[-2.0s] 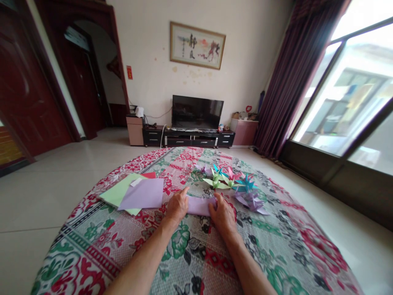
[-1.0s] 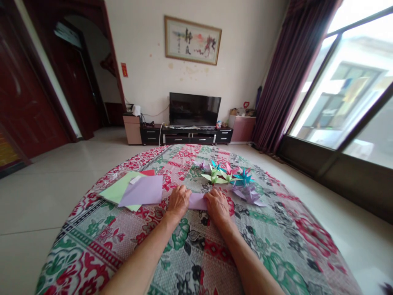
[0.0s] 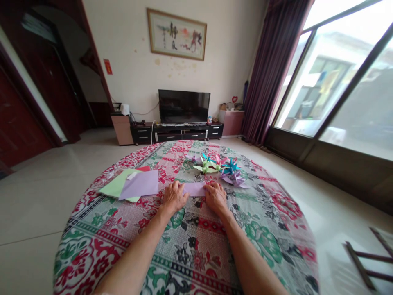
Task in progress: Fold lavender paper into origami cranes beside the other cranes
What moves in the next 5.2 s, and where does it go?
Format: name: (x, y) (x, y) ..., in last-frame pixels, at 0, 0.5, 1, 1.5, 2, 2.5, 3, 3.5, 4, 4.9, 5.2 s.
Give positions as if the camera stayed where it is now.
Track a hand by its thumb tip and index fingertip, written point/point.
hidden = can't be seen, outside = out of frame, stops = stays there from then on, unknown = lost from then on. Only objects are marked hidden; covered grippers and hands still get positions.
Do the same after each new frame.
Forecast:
folded lavender paper: (193, 189) (192, 189) (191, 189) (190, 189) (192, 190) (192, 188) (191, 186) (192, 195) (185, 186) (189, 189) (191, 184)
left hand: (188, 193)/(186, 186) (188, 193)/(186, 186) (185, 194)/(184, 184) (171, 195)/(181, 185) (185, 193)/(188, 187) (182, 189)/(186, 184) (180, 188)/(184, 175) (184, 189)/(190, 189) (180, 185)/(182, 184) (177, 193)/(181, 194) (179, 187)/(180, 184)
right hand: (208, 191)/(204, 188) (202, 189)/(197, 184) (198, 192)/(195, 191) (200, 193)/(197, 191) (201, 188)/(204, 179) (204, 187)/(200, 184) (202, 186)/(199, 185) (198, 187)/(195, 187) (208, 188)/(205, 173) (203, 195)/(198, 194) (204, 188)/(203, 192)

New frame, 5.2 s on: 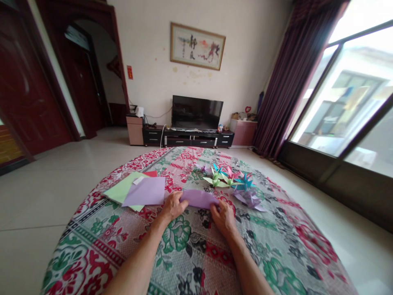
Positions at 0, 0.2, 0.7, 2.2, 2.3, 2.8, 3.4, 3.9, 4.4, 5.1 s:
left hand: (185, 200)/(187, 196) (184, 199)/(187, 188) (184, 202)/(189, 195) (198, 213)/(200, 202) (198, 214)/(199, 201) (198, 214)/(201, 200) (197, 214)/(201, 200) (197, 214)/(201, 202) (185, 188)/(186, 189) (184, 187)/(184, 192)
right hand: (214, 205)/(213, 209) (214, 203)/(215, 196) (213, 201)/(213, 192) (206, 203)/(204, 199) (206, 203)/(204, 199) (208, 204)/(206, 197) (211, 201)/(210, 199) (211, 200)/(209, 191) (211, 194)/(212, 184) (212, 193)/(210, 199)

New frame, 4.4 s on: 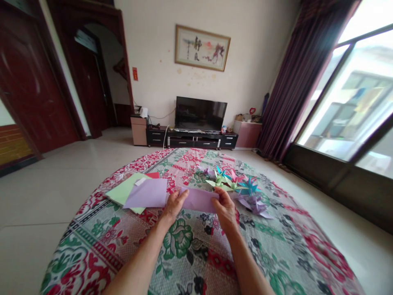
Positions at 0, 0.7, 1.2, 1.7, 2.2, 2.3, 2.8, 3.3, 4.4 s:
left hand: (187, 192)/(188, 192) (186, 190)/(185, 195) (186, 192)/(184, 198) (186, 191)/(183, 199) (186, 192)/(185, 198) (186, 192)/(184, 198) (187, 193)/(185, 202) (190, 196)/(188, 201) (195, 201)/(195, 203)
right hand: (214, 198)/(215, 188) (215, 198)/(213, 204) (215, 197)/(211, 200) (217, 197)/(212, 200) (216, 198)/(211, 199) (216, 198)/(212, 198) (217, 199)/(214, 198) (218, 203)/(215, 203) (211, 205)/(209, 204)

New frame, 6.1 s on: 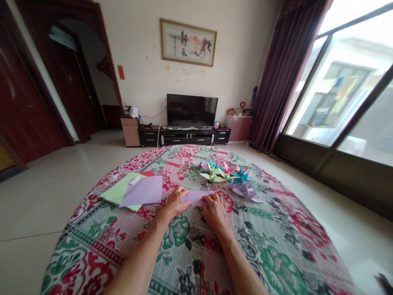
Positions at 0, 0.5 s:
left hand: (189, 202)/(190, 192) (175, 203)/(189, 193)

